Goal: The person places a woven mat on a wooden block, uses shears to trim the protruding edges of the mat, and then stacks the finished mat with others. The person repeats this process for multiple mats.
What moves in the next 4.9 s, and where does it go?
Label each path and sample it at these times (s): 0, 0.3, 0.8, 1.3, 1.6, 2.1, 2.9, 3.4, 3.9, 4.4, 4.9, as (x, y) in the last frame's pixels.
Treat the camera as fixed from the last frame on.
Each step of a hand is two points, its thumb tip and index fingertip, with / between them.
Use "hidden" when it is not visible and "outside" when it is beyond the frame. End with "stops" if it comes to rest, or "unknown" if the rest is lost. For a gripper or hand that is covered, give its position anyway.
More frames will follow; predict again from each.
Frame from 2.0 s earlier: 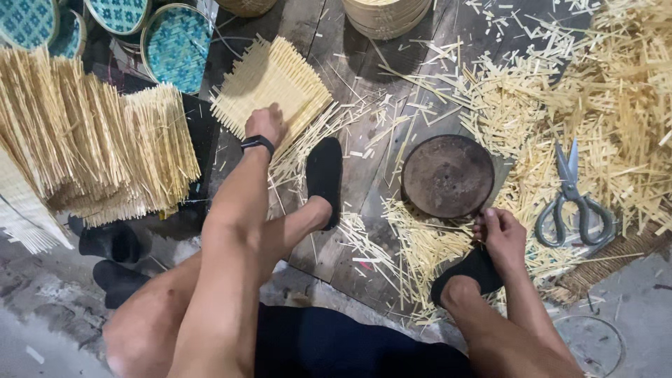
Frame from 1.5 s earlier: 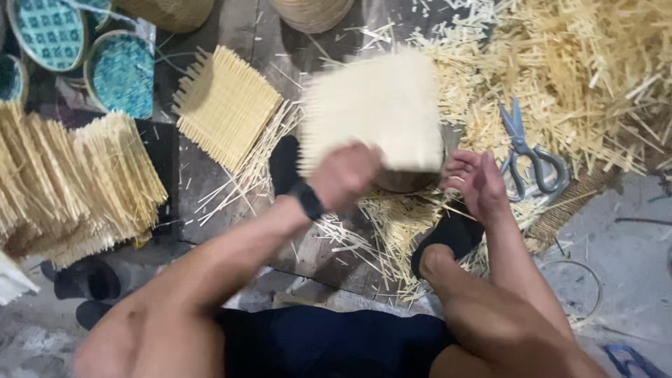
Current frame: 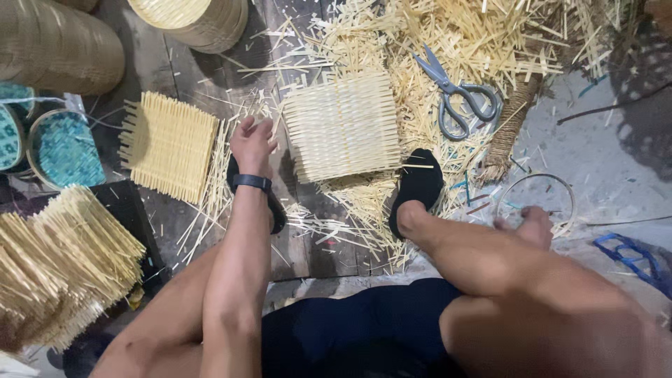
bamboo hoop: (536, 207) (561, 194) (438, 157) (357, 190) (348, 167) (311, 154) (350, 218) (334, 177) (328, 128) (338, 124) (342, 128)
left hand: (269, 123)/(254, 118) (255, 121)/(247, 113) (318, 96)/(351, 103) (326, 117)/(331, 136) (280, 112)/(312, 116) (303, 125)/(308, 125) (316, 108)/(338, 141) (287, 95)/(279, 123) (265, 100)/(277, 108) (303, 132)/(298, 129) (309, 134)/(302, 129)
right hand: (512, 212)/(527, 213) (529, 188)/(534, 200) (516, 62)/(492, 83) (399, 92)/(438, 116) (426, 59)/(433, 97) (347, 166)/(357, 142) (335, 152)/(348, 123) (401, 85)/(414, 121) (388, 107)/(394, 99) (379, 115)/(385, 106) (384, 118)/(387, 111)

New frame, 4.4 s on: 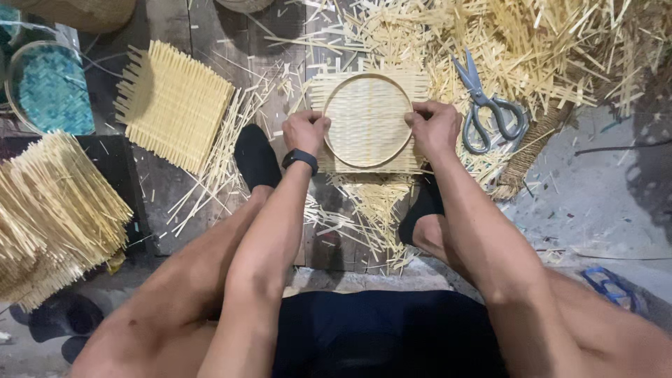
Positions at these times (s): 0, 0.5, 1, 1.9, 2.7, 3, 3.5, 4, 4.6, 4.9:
round wooden block: hidden hidden hidden hidden hidden hidden hidden (368, 142) (375, 110) (370, 120)
woven bamboo mat: (368, 122) (368, 122) (368, 122) (385, 130) (381, 120) (370, 117) (375, 113) (374, 143) (383, 105) (376, 117)
bamboo hoop: (368, 121) (370, 125) (369, 130) (384, 133) (379, 127) (369, 122) (374, 114) hidden hidden hidden
gray metal shears: (483, 105) (483, 105) (483, 105) (483, 105) (483, 105) (483, 105) (483, 105) (479, 108) (479, 132) (463, 134)
left hand: (326, 121)/(321, 117) (330, 125)/(324, 118) (327, 128)/(322, 123) (369, 90)/(369, 80) (362, 81)/(364, 82) (362, 80)/(363, 86) (357, 82)/(351, 82) (342, 175)/(349, 165) (383, 145)/(369, 97) (378, 150)/(369, 102)
right hand: (410, 117)/(417, 108) (413, 121)/(417, 114) (411, 126)/(417, 119) (372, 171)/(379, 159) (378, 145)/(383, 153) (387, 75)/(387, 76) (481, 54)/(480, 57) (480, 144)/(495, 125) (463, 148)/(477, 155) (441, 131)/(436, 149)

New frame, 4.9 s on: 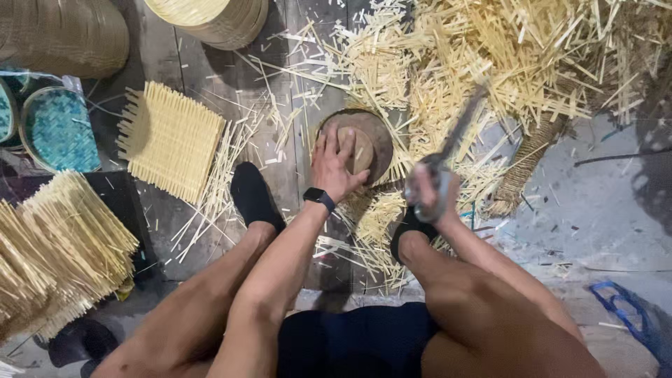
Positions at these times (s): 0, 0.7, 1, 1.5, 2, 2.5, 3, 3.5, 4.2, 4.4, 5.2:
round wooden block: (355, 146) (364, 149) (366, 151) (365, 154) (365, 157) (362, 155) (361, 156) (361, 156) (364, 159) (367, 162) (376, 165)
bamboo hoop: hidden (364, 149) (366, 151) (364, 155) (364, 158) (361, 155) (360, 156) (360, 156) (363, 160) (366, 162) (375, 166)
gray metal shears: (441, 163) (430, 147) (425, 142) (432, 143) (418, 138) (422, 136) (426, 136) (423, 135) (447, 132) (491, 120) (453, 89)
left hand: (365, 174)/(352, 129) (377, 177)/(355, 130) (369, 181)/(363, 129) (382, 175)/(346, 130) (377, 184)/(366, 129) (376, 182)/(362, 130) (367, 191)/(372, 139) (379, 184)/(360, 132) (364, 194)/(382, 153) (350, 135)/(342, 121) (341, 155)/(338, 155)
right hand: (420, 160)/(418, 176) (438, 161)/(455, 152) (442, 153)/(452, 147) (430, 154)/(450, 141) (426, 153)/(447, 131) (429, 147)/(445, 134) (432, 148)/(445, 136) (422, 154)/(446, 134) (440, 143)/(461, 144) (476, 143)/(516, 131) (412, 169)/(413, 164)

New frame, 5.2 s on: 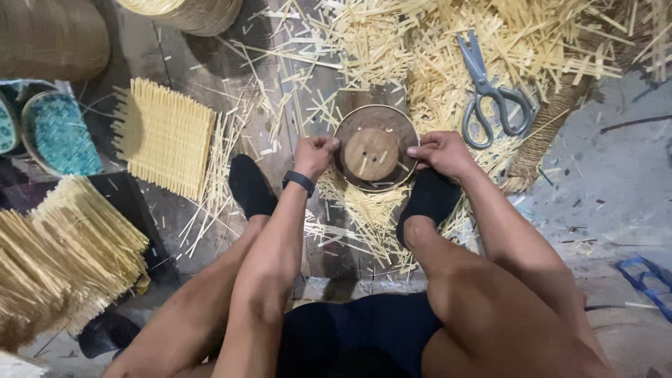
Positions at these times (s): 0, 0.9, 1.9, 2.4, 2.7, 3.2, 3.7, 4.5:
round wooden block: (375, 149) (370, 134) (492, 121) (490, 118) (489, 115) (485, 116) (353, 126) (353, 127)
woven bamboo mat: hidden hidden (338, 128) (272, 1) outside outside outside outside
bamboo hoop: (375, 149) (370, 134) (337, 130) (272, 1) outside outside outside outside
woven bamboo mat: (165, 138) (165, 138) (165, 138) (165, 138) (165, 138) (165, 138) (165, 138) (119, 114)
left hand: (338, 141)/(335, 141) (347, 158)/(349, 160) (349, 134)/(338, 122) (261, 72)/(276, 51) outside (188, 15)/outside (313, 124)/(309, 107) (131, 120)/(131, 125)
right hand: (412, 150)/(414, 145) (401, 152)/(404, 158) (459, 133)/(503, 87) (458, 131)/(502, 89) (460, 130)/(501, 84) (459, 118)/(502, 78) (380, 132)/(377, 128) (406, 139)/(399, 143)

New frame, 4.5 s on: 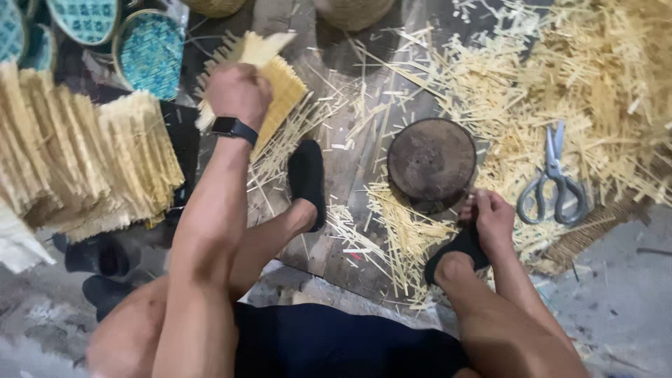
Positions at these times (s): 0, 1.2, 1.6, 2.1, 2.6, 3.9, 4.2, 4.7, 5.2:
gray metal shears: (553, 176) (553, 176) (553, 176) (553, 176) (553, 176) (617, 314) outside outside (576, 234)
woven bamboo mat: (250, 68) (463, 188) stops
left hand: (260, 78)/(257, 81) (362, 154)/(348, 136) (324, 132)/(318, 125) (331, 136)/(324, 127) (344, 141)/(339, 128) (279, 141)/(276, 118) (270, 153)/(268, 127) (259, 160)/(258, 136) (260, 158)/(260, 134)
right hand: (480, 191)/(468, 191) (617, 243)/(640, 241) outside outside outside (601, 325)/(624, 323) outside outside (667, 289)/outside

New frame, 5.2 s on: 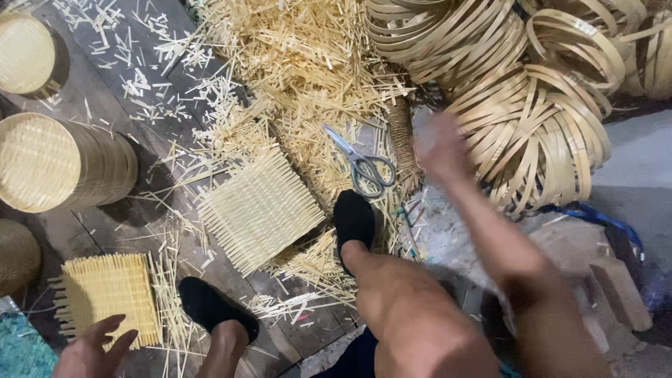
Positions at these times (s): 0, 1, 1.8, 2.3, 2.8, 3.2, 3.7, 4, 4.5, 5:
woven bamboo mat: (260, 209) (260, 209) (260, 209) (260, 209) (260, 209) (260, 209) (260, 209) (260, 209) (260, 209) (259, 180)
bamboo hoop: hidden (278, 239) (228, 216) (248, 226) (240, 203) (270, 198) (275, 199) (275, 198) (275, 199) (273, 187)
left hand: (134, 339)/(119, 321) (226, 209)/(244, 196) (154, 227)/(187, 214) (176, 212)/(192, 232) (174, 212)/(189, 218) (237, 218)/(231, 216) (244, 218)/(237, 216) (245, 218)/(238, 216) (246, 220)/(238, 218) (243, 177)/(244, 172)
right hand: (420, 141)/(431, 120) (246, 221)/(229, 204) (246, 171)/(250, 173) (256, 155)/(279, 183) (275, 178)/(281, 175) (295, 174)/(295, 167) (299, 175)/(302, 169) (301, 174)/(302, 169) (290, 181)/(292, 164) (282, 228)/(256, 206)

